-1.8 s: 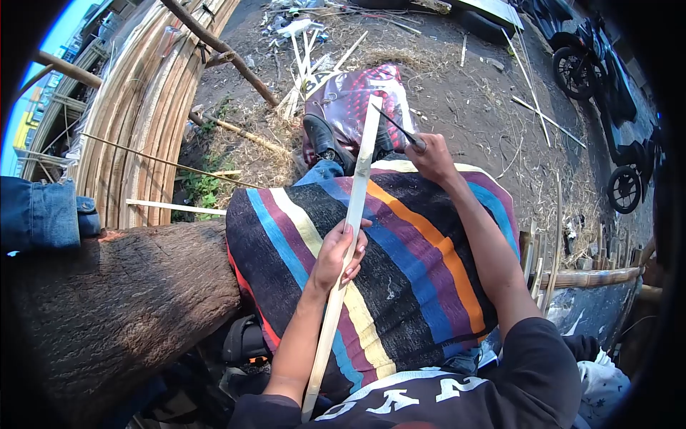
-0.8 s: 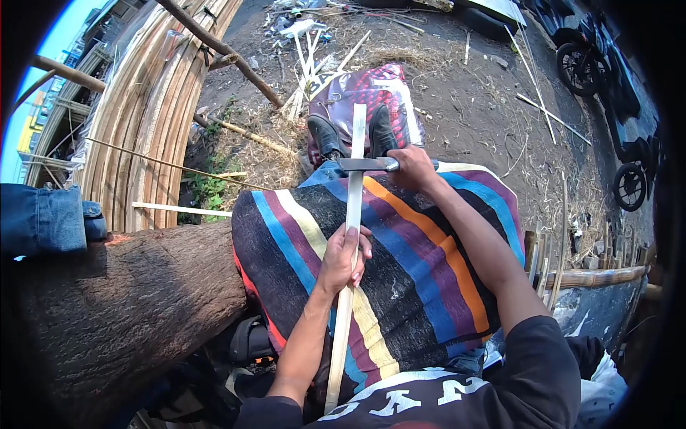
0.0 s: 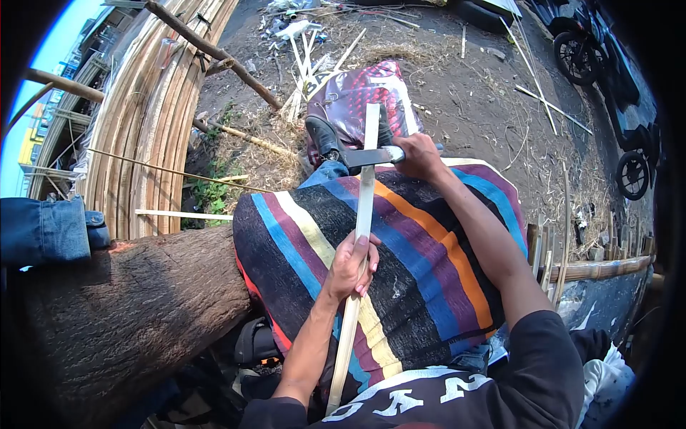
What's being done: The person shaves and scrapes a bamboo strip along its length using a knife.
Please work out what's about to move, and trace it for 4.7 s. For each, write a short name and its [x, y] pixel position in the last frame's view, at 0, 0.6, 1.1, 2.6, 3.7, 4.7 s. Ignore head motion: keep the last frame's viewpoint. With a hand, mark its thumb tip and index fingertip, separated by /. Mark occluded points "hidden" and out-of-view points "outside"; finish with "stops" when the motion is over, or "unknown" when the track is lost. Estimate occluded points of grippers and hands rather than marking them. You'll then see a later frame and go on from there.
long bamboo strip: [361, 241] [353, 242] [337, 242] [332, 250] [341, 250] [359, 237]
metal-handled knife: [389, 154] [416, 109] [376, 169] [366, 191] [367, 183] [410, 139]
left hand: [362, 234]/[377, 242] [355, 227]/[372, 232] [327, 217]/[354, 209] [329, 216]/[337, 215] [336, 219]/[344, 216] [350, 221]/[365, 230]
right hand: [397, 145]/[400, 142] [415, 131]/[419, 131] [386, 176]/[388, 170] [374, 196]/[374, 190] [376, 181]/[380, 176] [387, 140]/[387, 150]

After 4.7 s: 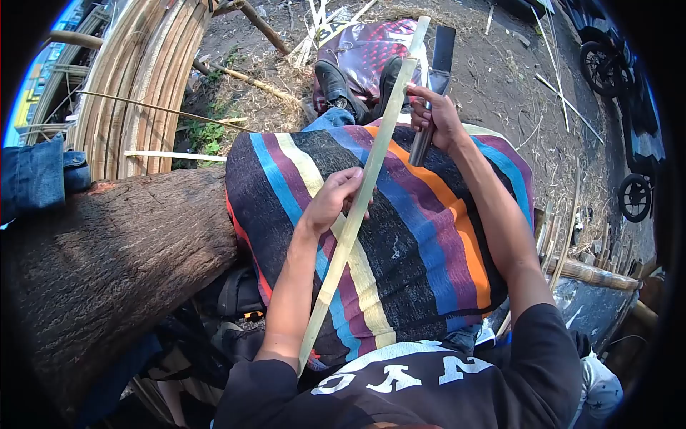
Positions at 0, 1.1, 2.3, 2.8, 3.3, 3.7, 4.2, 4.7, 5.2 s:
long bamboo strip: [367, 187] [322, 193] [332, 191] [338, 188] [336, 187] [344, 186] [347, 185] [361, 182] [367, 184]
metal-handled knife: [435, 91] [344, 191] [367, 149] [366, 155] [369, 144] [371, 147] [385, 130] [400, 107] [405, 117]
left hand: [359, 167]/[374, 181] [310, 143]/[325, 150] [323, 150]/[336, 156] [331, 151]/[345, 163] [331, 153]/[341, 164] [340, 154]/[351, 168] [340, 149]/[351, 164] [357, 162]/[368, 177] [364, 174]/[373, 188]
right hand: [410, 87]/[407, 98] [351, 194]/[355, 186] [373, 149]/[375, 147] [375, 152]/[375, 147] [376, 145]/[371, 135] [378, 144]/[377, 136] [392, 131]/[392, 125] [406, 115]/[409, 111] [411, 112]/[412, 108]

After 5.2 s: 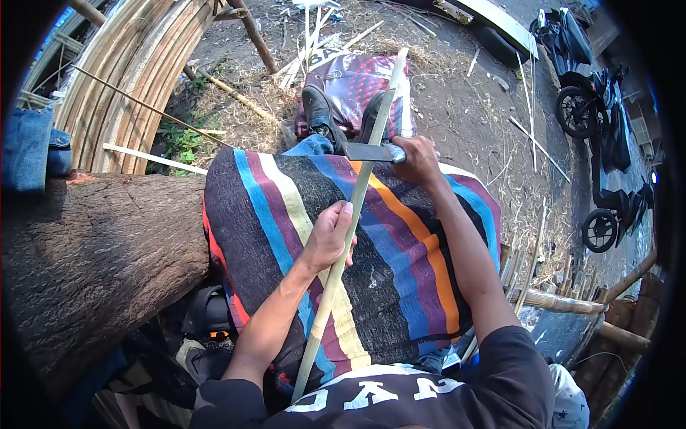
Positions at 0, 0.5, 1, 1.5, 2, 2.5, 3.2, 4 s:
long bamboo strip: [352, 214] [354, 232] [340, 215] [339, 221] [361, 208] [345, 206] [324, 197] [333, 198]
metal-handled knife: [390, 153] [443, 113] [415, 117] [393, 143] [441, 128] [396, 145] [360, 172] [362, 170]
left hand: [351, 205]/[357, 219] [355, 212]/[362, 227] [334, 188]/[353, 196] [333, 181]/[357, 188] [368, 223]/[374, 229] [361, 210]/[369, 205] [337, 190]/[336, 207] [339, 204]/[335, 215]
right hand: [396, 149]/[397, 145] [435, 125]/[440, 132] [410, 136]/[415, 142] [371, 150]/[374, 156] [424, 120]/[412, 122] [372, 146]/[380, 149] [366, 176]/[371, 171] [373, 173]/[372, 166]

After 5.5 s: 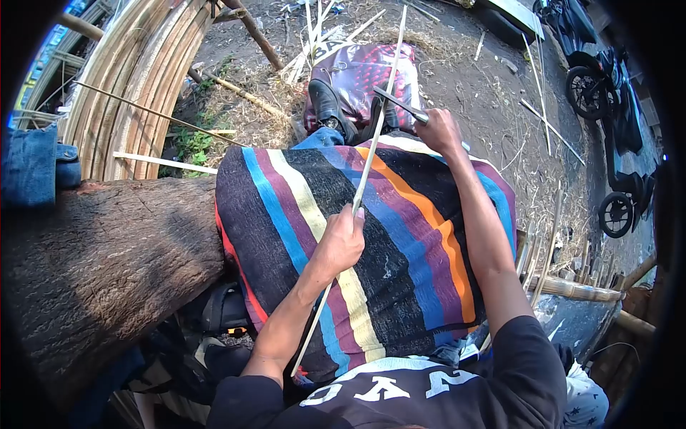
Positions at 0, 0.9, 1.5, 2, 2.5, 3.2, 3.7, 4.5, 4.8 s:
long bamboo strip: [361, 191] [350, 196] [343, 202] [344, 207] [342, 197] [349, 204] [356, 214] [366, 203] [350, 210]
metal-handled knife: [415, 113] [386, 142] [366, 177] [366, 173] [379, 161] [378, 160] [409, 120] [428, 114] [398, 134]
left hand: [363, 211]/[356, 222] [341, 172]/[364, 189] [339, 176]/[349, 198] [341, 183]/[350, 202] [340, 189]/[347, 204] [347, 197]/[351, 212] [351, 203]/[359, 221] [359, 202]/[373, 226] [349, 173]/[381, 199]
right hand: [413, 120]/[423, 125] [364, 159]/[364, 162] [377, 180]/[381, 176] [383, 168]/[383, 161] [388, 164]/[390, 159] [393, 157]/[390, 146] [412, 128]/[414, 124] [407, 109]/[406, 120] [377, 150]/[378, 163]

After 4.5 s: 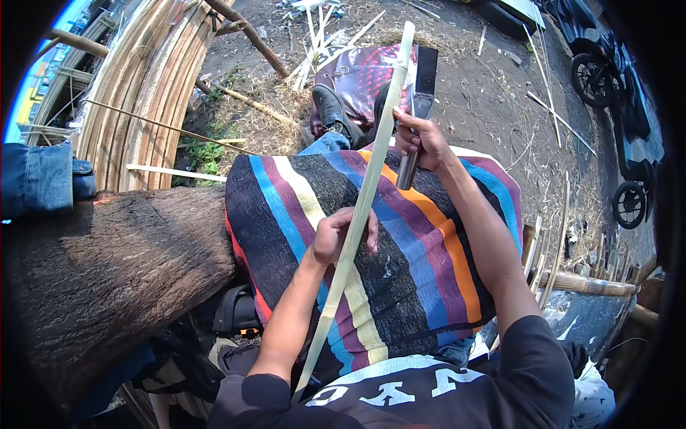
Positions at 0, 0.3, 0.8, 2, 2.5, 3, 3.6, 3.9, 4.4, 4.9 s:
long bamboo strip: [363, 204] [348, 211] [335, 220] [344, 215] [340, 238] [345, 215] [340, 215] [351, 215] stops
metal-handled knife: [420, 113] [391, 135] [361, 177] [376, 156] [395, 136] [391, 134] [395, 137] [393, 137] [394, 142] [380, 151]
left hand: [356, 203]/[370, 226] [345, 176]/[377, 199] [333, 178]/[344, 193] [346, 194]/[349, 206] [351, 200]/[351, 209] [347, 196]/[349, 210] [333, 180]/[367, 187] [356, 194]/[377, 199] [352, 196]/[373, 201] [353, 195]/[371, 199]
right hand: [399, 109]/[399, 120] [371, 151]/[374, 164] [375, 178]/[378, 174] [391, 154]/[392, 148] [401, 137]/[405, 135] [407, 140]/[410, 138] [402, 143]/[407, 143] [405, 139]/[410, 137] [411, 141]/[415, 140] [402, 148]/[405, 145]

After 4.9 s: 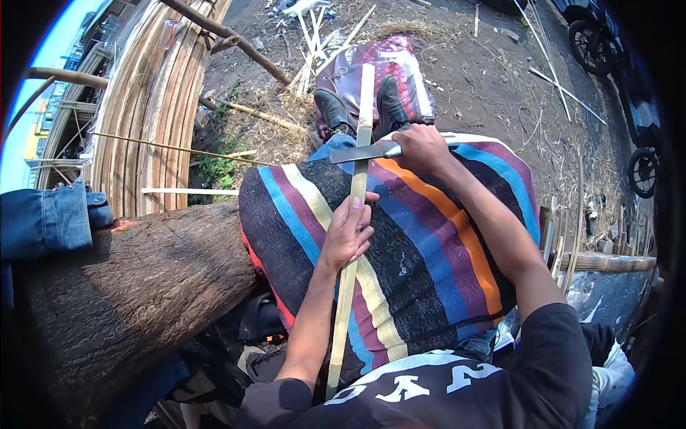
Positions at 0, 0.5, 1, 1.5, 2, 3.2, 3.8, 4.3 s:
metal-handled knife: [384, 149] [393, 129] [390, 134] [390, 131] [396, 120] [399, 110] [395, 112] [379, 150]
left hand: [358, 197]/[378, 199] [359, 194]/[373, 197] [360, 194]/[374, 195] [358, 196]/[374, 195] [357, 193]/[374, 193] [347, 197]/[372, 195] [350, 199]/[373, 197] [341, 196]/[364, 189]
right hand: [405, 143]/[408, 140] [407, 134]/[412, 132] [404, 141]/[410, 141] [403, 138]/[405, 135] [404, 128]/[409, 126] [398, 124]/[403, 120] [403, 128]/[406, 123] [389, 146]/[393, 145]

